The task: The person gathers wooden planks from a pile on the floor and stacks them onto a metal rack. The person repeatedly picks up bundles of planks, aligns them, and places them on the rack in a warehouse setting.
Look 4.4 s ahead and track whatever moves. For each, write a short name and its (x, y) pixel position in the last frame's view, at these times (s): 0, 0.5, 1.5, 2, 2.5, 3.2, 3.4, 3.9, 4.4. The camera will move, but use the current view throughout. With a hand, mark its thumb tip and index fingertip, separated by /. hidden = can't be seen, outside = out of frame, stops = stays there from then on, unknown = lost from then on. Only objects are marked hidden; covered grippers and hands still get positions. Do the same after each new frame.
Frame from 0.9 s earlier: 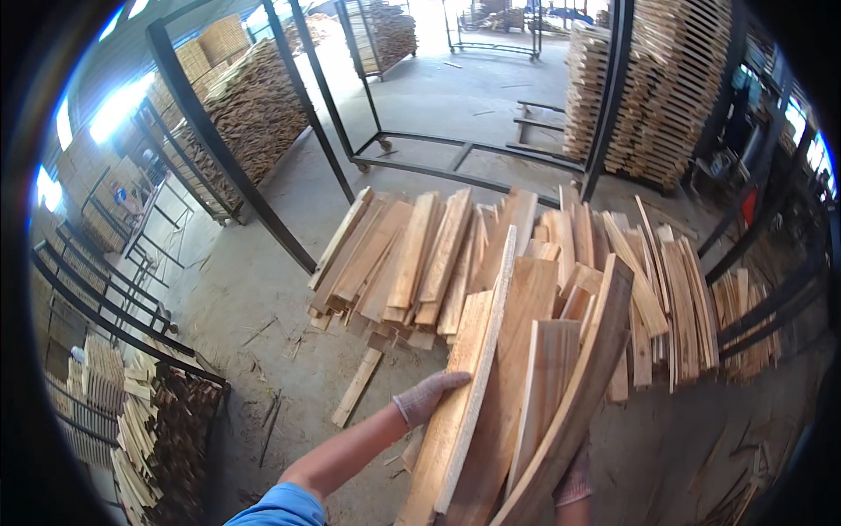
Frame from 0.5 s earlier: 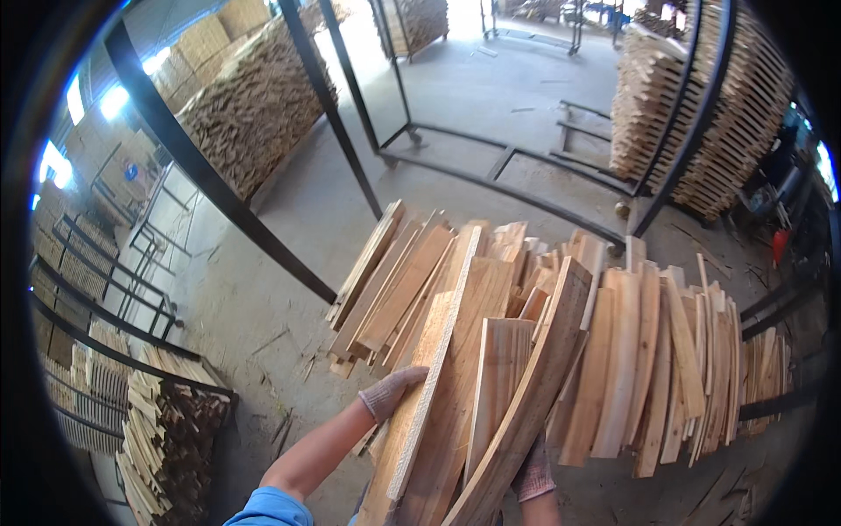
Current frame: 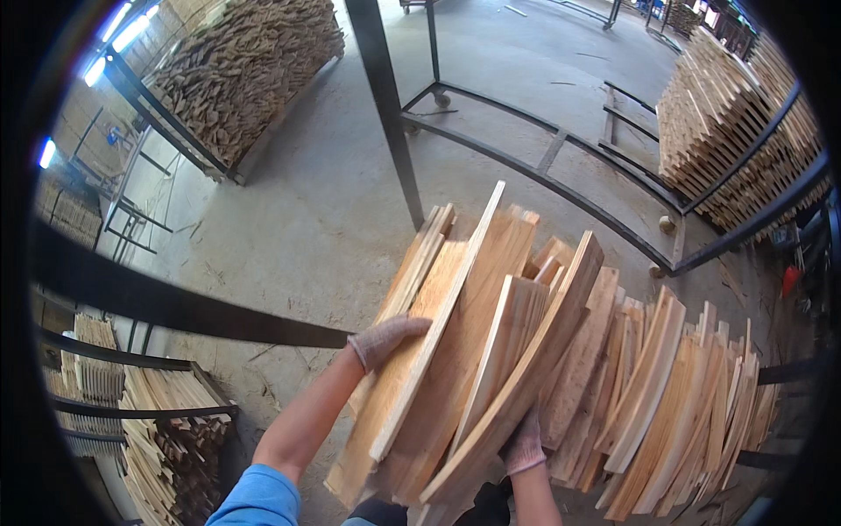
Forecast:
bundle of wooden planks: (467, 348) (440, 294) (447, 303) (436, 299) (426, 313) (428, 301) (447, 303) (434, 321) (434, 321)
left hand: (430, 324)/(436, 327) (402, 298)/(392, 284) (390, 316)/(384, 317) (400, 383)/(379, 341) (389, 407)/(363, 369) (339, 387)/(374, 389) (348, 387)/(362, 399) (316, 443)/(317, 435) (302, 446)/(307, 439)
right hand: (535, 389)/(506, 384) (483, 340)/(495, 343) (495, 341)/(502, 343) (458, 344)/(507, 347) (460, 352)/(507, 354) (355, 387)/(419, 361) (381, 402)/(424, 373) outside outside

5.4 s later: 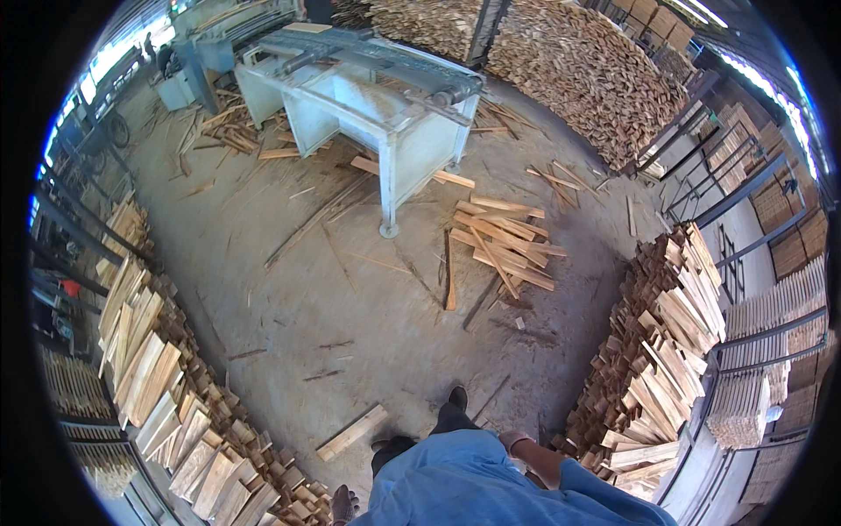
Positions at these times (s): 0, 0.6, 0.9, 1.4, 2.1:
left hand: (337, 483)/(341, 484) (391, 410)/(388, 415) (415, 362)/(414, 370) (452, 295)/(450, 303) (515, 346)/(505, 346)
right hand: (498, 449)/(501, 444) (542, 391)/(544, 388) (537, 433)/(538, 425) (553, 413)/(549, 411) (611, 326)/(606, 324)

